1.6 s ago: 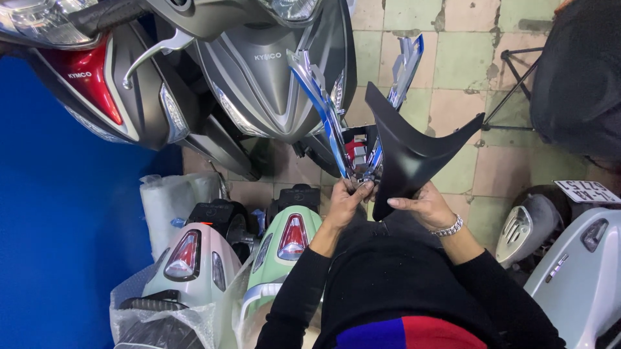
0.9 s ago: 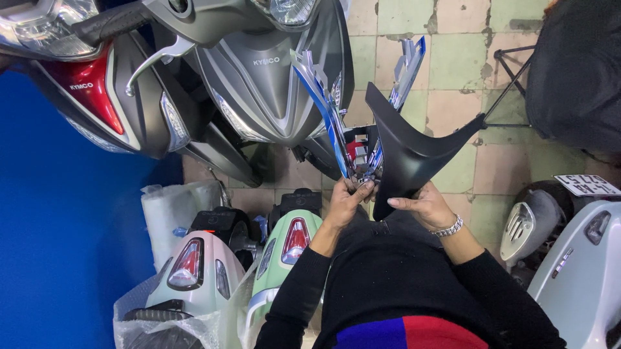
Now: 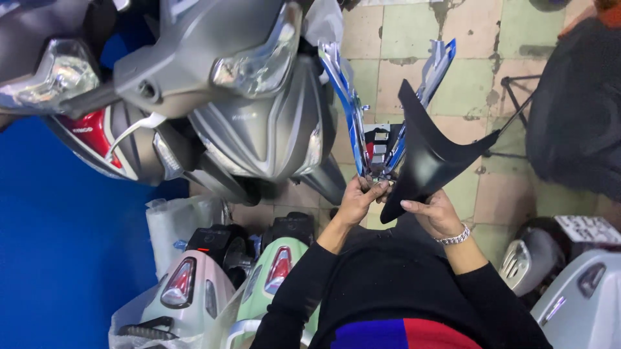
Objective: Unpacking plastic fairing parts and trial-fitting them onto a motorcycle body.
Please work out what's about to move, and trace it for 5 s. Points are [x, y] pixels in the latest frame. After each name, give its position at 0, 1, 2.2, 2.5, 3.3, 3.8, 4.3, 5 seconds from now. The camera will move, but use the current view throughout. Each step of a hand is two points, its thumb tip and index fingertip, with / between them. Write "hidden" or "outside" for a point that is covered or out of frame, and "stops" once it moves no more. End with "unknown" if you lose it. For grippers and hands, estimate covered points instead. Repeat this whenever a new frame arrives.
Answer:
blue and chrome V-shaped trim: [376, 145] outside outside outside hidden hidden hidden hidden
black V-shaped plastic panel: [430, 160] outside outside outside hidden hidden hidden hidden
left hand: [386, 183]/[386, 181] outside outside outside unknown
right hand: [404, 203]/[398, 182] outside outside outside unknown

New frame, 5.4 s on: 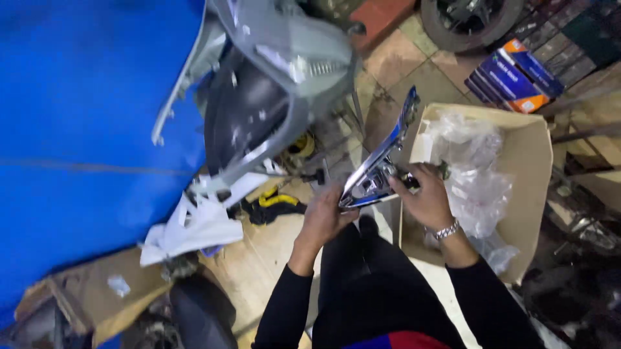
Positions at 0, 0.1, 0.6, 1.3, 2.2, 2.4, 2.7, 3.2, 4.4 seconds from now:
blue and chrome V-shaped trim: [381, 173] [373, 134] [331, 26] [311, 37] [312, 39] [312, 37] [334, 25] outside [311, 35]
grey front fairing with lights: [296, 63] [296, 63] [288, 90] [286, 113] [284, 121] [284, 122] [286, 120] [287, 120] [292, 117]
left hand: [357, 218]/[347, 181] [346, 170]/[340, 141] [282, 45]/[262, 28] [273, 15]/[228, 25] [268, 24]/[232, 53] [268, 26]/[233, 54] [268, 21]/[233, 50] [266, 22]/[231, 50] [279, 11]/[227, 34]
right hand: [392, 185]/[400, 175] [383, 144]/[391, 135] [347, 19]/[348, 23] [324, 29]/[326, 33] [322, 27]/[321, 33] [321, 24]/[320, 32] [341, 15]/[337, 22] outside [318, 22]/[319, 31]

